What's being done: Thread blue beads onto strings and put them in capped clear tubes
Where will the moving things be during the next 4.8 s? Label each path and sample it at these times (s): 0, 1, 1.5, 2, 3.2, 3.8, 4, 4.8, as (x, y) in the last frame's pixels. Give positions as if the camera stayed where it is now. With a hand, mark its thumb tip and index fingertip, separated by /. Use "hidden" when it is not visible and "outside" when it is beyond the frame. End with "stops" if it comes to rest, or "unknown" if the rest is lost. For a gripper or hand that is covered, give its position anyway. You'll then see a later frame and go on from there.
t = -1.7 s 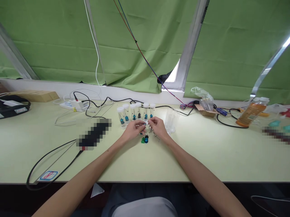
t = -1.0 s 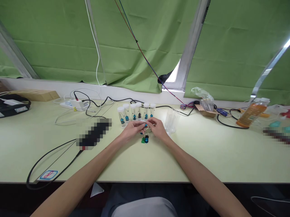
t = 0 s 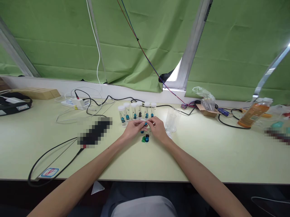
right hand: (147, 121)/(146, 124) (148, 120)/(146, 122) (148, 120)/(145, 122) (148, 120)/(145, 122) (151, 118)/(148, 119) (152, 127)/(149, 129) stops

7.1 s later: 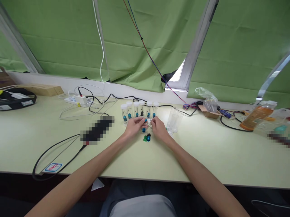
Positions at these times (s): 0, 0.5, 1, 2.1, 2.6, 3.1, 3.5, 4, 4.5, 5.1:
left hand: (147, 118)/(146, 120) (146, 117)/(145, 118) (143, 115)/(142, 118) (143, 116)/(143, 119) (144, 117)/(144, 119) (145, 120)/(145, 121) (145, 120)/(146, 121) (145, 120)/(145, 120) (141, 118)/(144, 118) (141, 117)/(142, 118)
right hand: (153, 121)/(152, 124) (153, 120)/(152, 122) (151, 121)/(151, 123) (150, 124)/(149, 126) (151, 123)/(149, 125) (152, 122)/(150, 126) (151, 122)/(149, 125) (150, 123)/(147, 120) (152, 125)/(149, 117) (154, 128)/(151, 123)

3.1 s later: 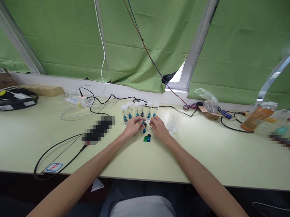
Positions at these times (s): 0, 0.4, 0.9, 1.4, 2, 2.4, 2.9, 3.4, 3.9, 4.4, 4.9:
left hand: (145, 120)/(146, 121) (146, 120)/(146, 122) (145, 120)/(146, 121) (142, 119)/(144, 119) stops
right hand: (152, 123)/(150, 126) (152, 123)/(149, 125) (150, 123)/(148, 121) (152, 125)/(149, 118) (154, 129)/(152, 123) (155, 129)/(153, 130) (156, 129)/(154, 131) (159, 131)/(154, 131) (157, 130)/(153, 129) (158, 127)/(154, 126) (157, 124)/(154, 124)

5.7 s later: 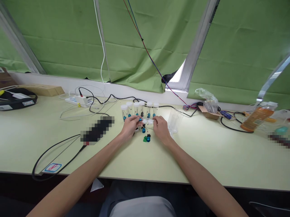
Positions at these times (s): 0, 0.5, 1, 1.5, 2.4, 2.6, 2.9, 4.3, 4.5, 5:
blue bead: (140, 120) (140, 120) (141, 121) (144, 123) stops
left hand: (140, 118)/(142, 118) (140, 118)/(142, 118) (141, 119)/(142, 119) (145, 121)/(146, 121) (146, 121)/(147, 122) stops

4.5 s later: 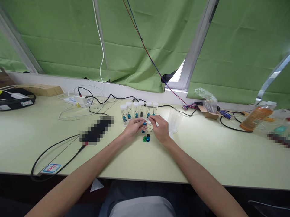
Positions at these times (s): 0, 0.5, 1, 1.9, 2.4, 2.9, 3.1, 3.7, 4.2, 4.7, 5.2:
right hand: (151, 118)/(148, 119) (155, 117)/(152, 118) (155, 117)/(153, 118) (155, 116)/(153, 118) (154, 116)/(153, 120) stops

